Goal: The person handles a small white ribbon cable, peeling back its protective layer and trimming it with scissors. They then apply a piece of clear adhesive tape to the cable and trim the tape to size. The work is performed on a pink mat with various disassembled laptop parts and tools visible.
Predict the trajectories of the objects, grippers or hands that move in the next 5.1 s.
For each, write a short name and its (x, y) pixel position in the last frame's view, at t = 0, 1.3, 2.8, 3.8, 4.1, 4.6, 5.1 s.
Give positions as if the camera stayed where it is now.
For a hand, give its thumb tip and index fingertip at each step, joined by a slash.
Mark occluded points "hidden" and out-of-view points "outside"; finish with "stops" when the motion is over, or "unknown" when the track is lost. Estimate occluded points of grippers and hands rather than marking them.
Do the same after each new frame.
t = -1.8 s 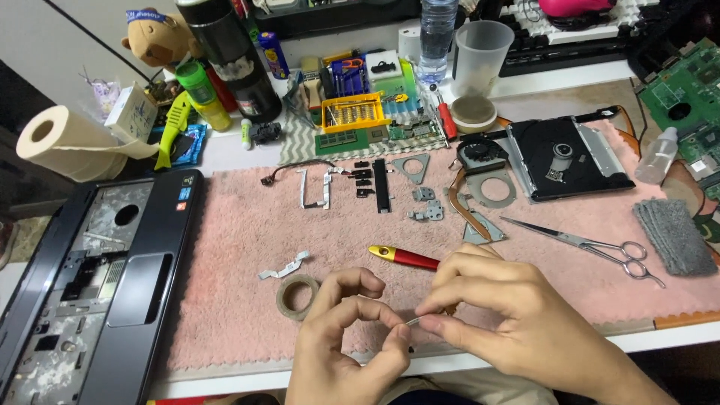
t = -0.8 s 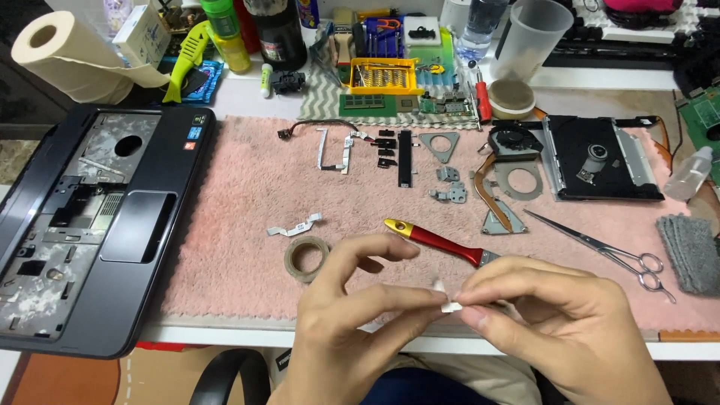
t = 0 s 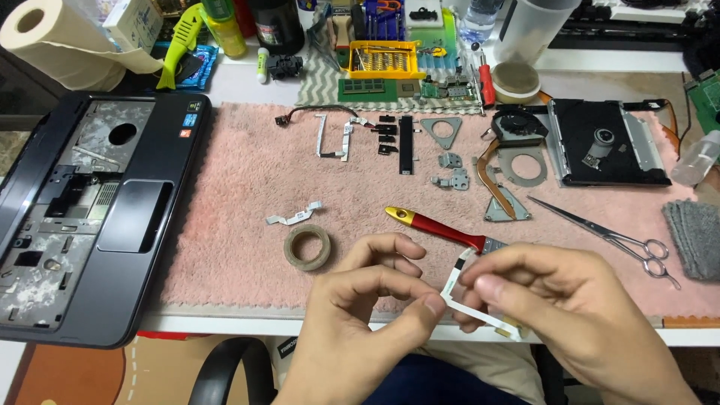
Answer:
white L-shaped ribbon cable with small gold board: (452, 299) (447, 293) (431, 286) (442, 296) (444, 298) (455, 309) (453, 306)
left hand: (439, 304)/(436, 302) (437, 304)/(436, 303) (427, 305)/(423, 306) (435, 315)/(431, 304) (434, 319)/(433, 308) (448, 329)/(440, 318) (446, 332)/(442, 315)
right hand: (483, 288)/(460, 281) (461, 291)/(444, 287) (450, 314)/(439, 298) (451, 325)/(446, 307) (451, 316)/(464, 295) (462, 328)/(464, 311) (459, 335)/(460, 315)

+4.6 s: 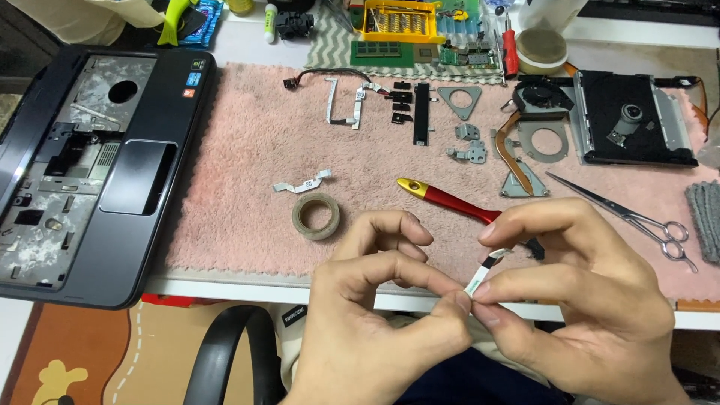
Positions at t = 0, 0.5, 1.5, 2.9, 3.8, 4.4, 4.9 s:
white L-shaped ribbon cable with small gold board: (475, 285) (473, 281) (459, 263) (452, 250) (449, 256) (450, 249) (459, 272)
left hand: (466, 304)/(460, 293) (464, 307)/(461, 290) (448, 274)/(449, 269) (452, 269)/(444, 260) (451, 275)/(435, 270) (443, 261)/(442, 259) (451, 279)/(451, 278)
right hand: (482, 304)/(485, 287) (478, 311)/(481, 291) (482, 296)/(476, 276) (473, 282)/(477, 264) (456, 288)/(447, 284) (446, 280)/(435, 267) (474, 274)/(467, 278)

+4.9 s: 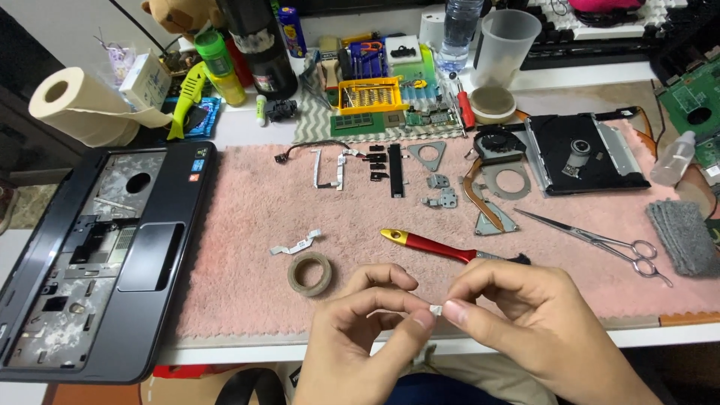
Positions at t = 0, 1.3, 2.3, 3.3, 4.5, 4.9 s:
white L-shaped ribbon cable with small gold board: (435, 311) (461, 355) (444, 321) (482, 276) (407, 261) (446, 280)
left hand: (428, 318)/(428, 317) (452, 352)/(453, 344) (447, 333)/(440, 325) (445, 302)/(434, 277) (418, 280)/(423, 275) (448, 289)/(447, 280)
right hand: (449, 311)/(445, 316) (468, 338)/(479, 355) (459, 324)/(455, 328) (465, 287)/(463, 286) (611, 256)/(592, 240) (662, 261)/(622, 234)

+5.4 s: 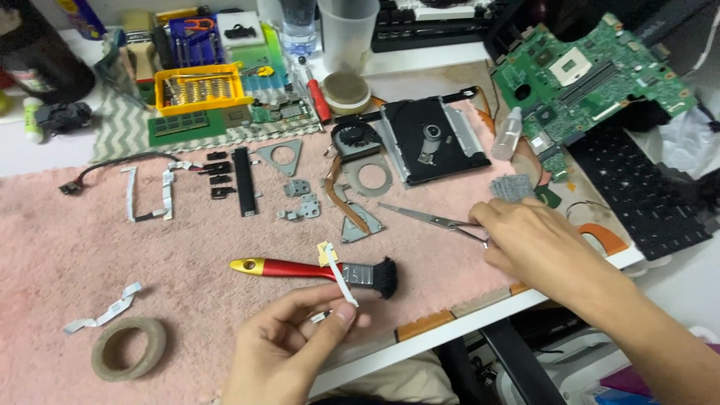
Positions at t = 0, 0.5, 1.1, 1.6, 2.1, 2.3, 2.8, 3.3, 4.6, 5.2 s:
white L-shaped ribbon cable with small gold board: (342, 283) (339, 286) (268, 300) (240, 324) (238, 319) (235, 324) (235, 326) (234, 327) (243, 324) (211, 336)
silver scissors: (446, 224) (447, 224) (473, 205) (423, 268) (357, 352) (324, 394) (319, 403) (330, 399) (325, 404) (364, 382)
left hand: (350, 316)/(351, 294) (343, 320)/(345, 288) (279, 328)/(287, 306) (237, 351)/(256, 318) (233, 356)/(247, 322) (231, 361)/(245, 322) (228, 365)/(247, 328) (228, 365)/(247, 330) (235, 362)/(253, 327) (218, 356)/(227, 336)

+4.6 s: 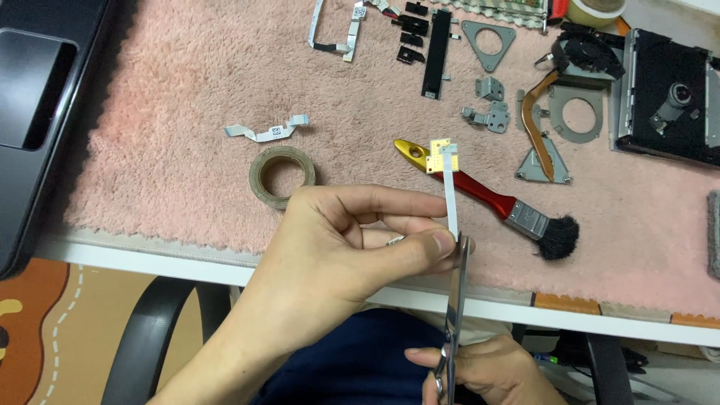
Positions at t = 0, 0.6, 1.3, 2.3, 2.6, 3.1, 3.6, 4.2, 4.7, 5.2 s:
white L-shaped ribbon cable with small gold board: (452, 209) (415, 205) (450, 224) (468, 213) (471, 222) (478, 233) (476, 246) (463, 249) (469, 243) (475, 245)
silver scissors: (453, 324) (484, 323) hidden (445, 321) (446, 313) (458, 309) (462, 311) (463, 335) stops
left hand: (443, 245)/(450, 218) (419, 229)/(429, 214) (458, 240)/(443, 190) (445, 219)/(448, 221) (452, 230)/(448, 240) (465, 243)/(458, 237) (462, 255)/(459, 256) (445, 248)/(450, 257) (460, 253)/(465, 256) (462, 255)/(469, 257)
right hand: outside/(407, 365) (462, 391)/(432, 360) unknown

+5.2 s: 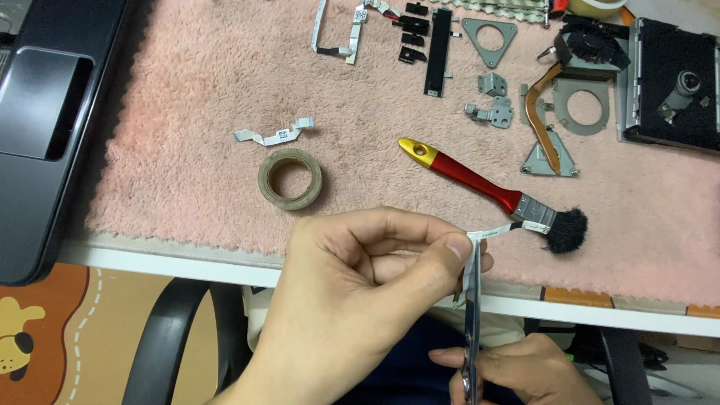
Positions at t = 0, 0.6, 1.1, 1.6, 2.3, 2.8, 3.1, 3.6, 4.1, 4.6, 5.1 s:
white L-shaped ribbon cable with small gold board: (475, 239) (476, 238) (469, 234) (399, 173) (436, 205) (477, 248) (479, 256) (481, 266) (482, 268) (484, 270) (493, 269)
silver scissors: (472, 326) (472, 326) (469, 325) (521, 227) (434, 191) (428, 183) stops
left hand: (463, 248)/(470, 251) (465, 248)/(475, 251) (461, 242)/(468, 245) (385, 181)/(391, 188) (423, 208)/(425, 223) (459, 245)/(467, 255) (467, 257)/(458, 263) (473, 264)/(466, 265) (471, 268)/(468, 260) (475, 270)/(474, 262) (479, 274)/(482, 268)
right hand: outside/(430, 358) outside/(430, 357) outside/(431, 354) (549, 295)/(560, 235) (489, 246)/(474, 228) (501, 253)/(498, 248) (522, 252)/(568, 240) (486, 265)/(486, 243) (489, 278)/(487, 250) (509, 262)/(518, 233) (486, 276)/(529, 257)

